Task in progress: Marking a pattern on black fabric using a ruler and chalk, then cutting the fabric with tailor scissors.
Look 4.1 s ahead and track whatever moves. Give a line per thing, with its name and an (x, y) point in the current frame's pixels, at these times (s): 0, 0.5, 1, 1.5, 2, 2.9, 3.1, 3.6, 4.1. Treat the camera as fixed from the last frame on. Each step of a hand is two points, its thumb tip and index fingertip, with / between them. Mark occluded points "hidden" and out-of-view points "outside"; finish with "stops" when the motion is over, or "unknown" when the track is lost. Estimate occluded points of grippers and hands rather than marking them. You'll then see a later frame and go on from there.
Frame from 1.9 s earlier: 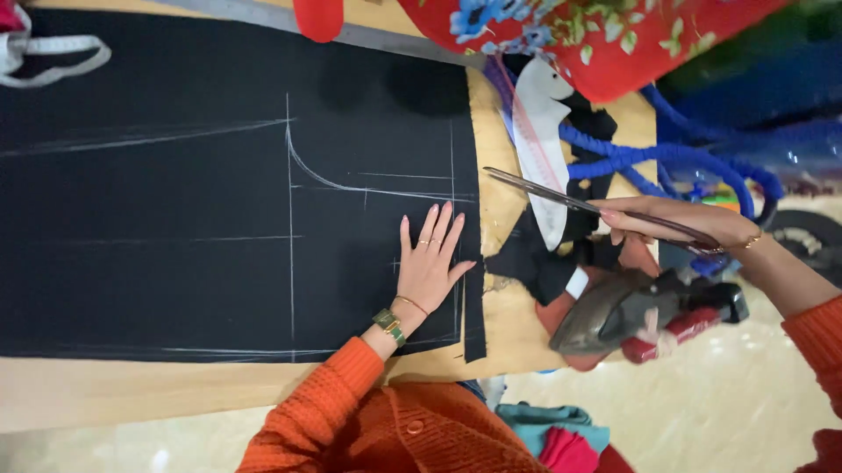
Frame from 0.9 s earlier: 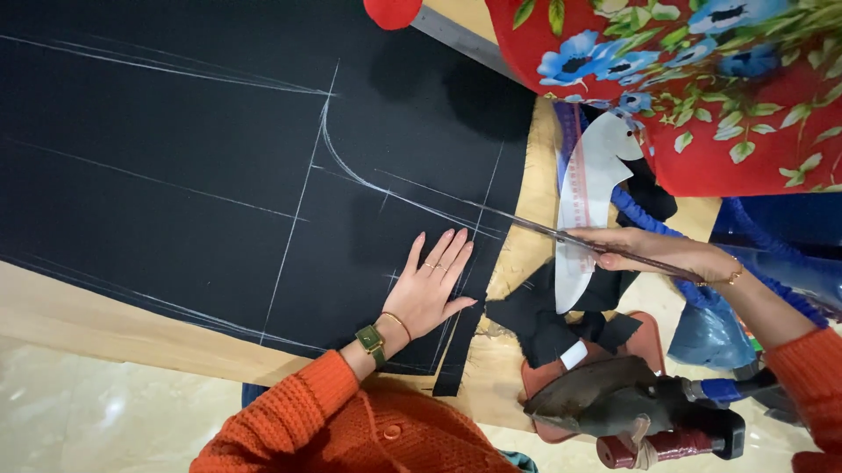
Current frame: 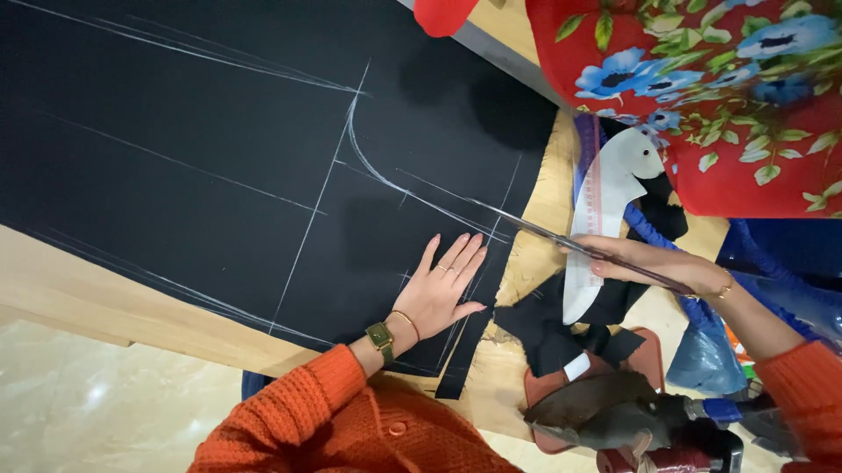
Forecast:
tailor scissors with dark brown handles: (574, 244) (563, 237) (533, 223) (521, 218) (506, 214) (483, 222) (473, 229) (439, 235) (422, 237)
left hand: (486, 307)/(486, 249) (488, 307)/(491, 250) (489, 307)/(490, 250) (490, 308)/(490, 249) (489, 307)/(490, 251) (487, 308)/(487, 251) (486, 309)/(487, 251) (481, 310)/(480, 262) (461, 323)/(471, 274)
right hand: (589, 271)/(561, 255) (566, 244)/(562, 253) (532, 233)/(526, 233) (524, 226)/(529, 235) (510, 229)/(515, 232) (477, 224)/(498, 245) (466, 233)/(485, 256) (428, 239)/(448, 270) (404, 242)/(427, 248)

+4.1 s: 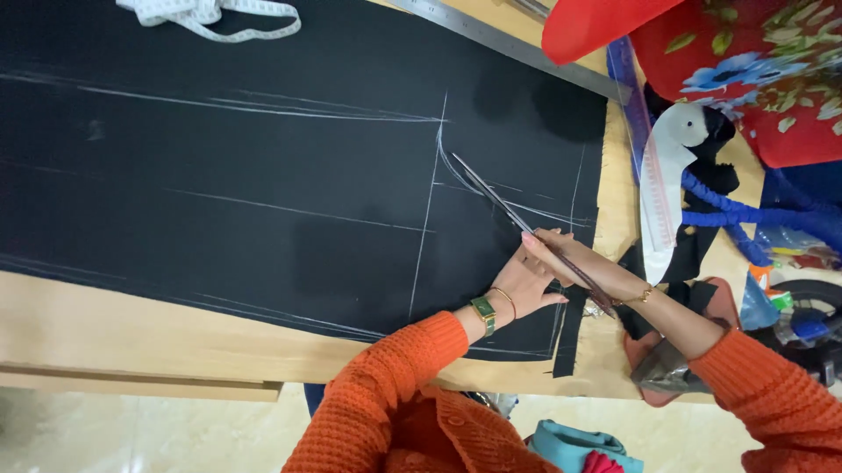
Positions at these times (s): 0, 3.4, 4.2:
tailor scissors with dark brown handles: (529, 231) (466, 198) (549, 139)
left hand: (575, 299)/(567, 256) (558, 296)/(574, 266) (488, 183)/(458, 129)
right hand: (523, 237)/(526, 241) (502, 180)/(474, 251) (560, 142)/(534, 147)

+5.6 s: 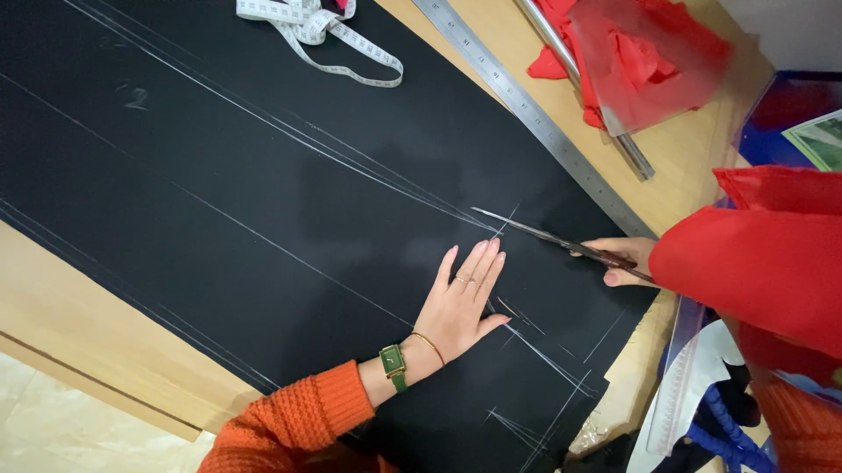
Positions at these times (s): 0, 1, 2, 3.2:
tailor scissors with dark brown handles: (576, 248) (557, 243) (531, 232) (468, 203)
right hand: (591, 276)/(571, 250) (562, 259)/(557, 262) (529, 243)/(519, 237) (460, 211)/(488, 226)

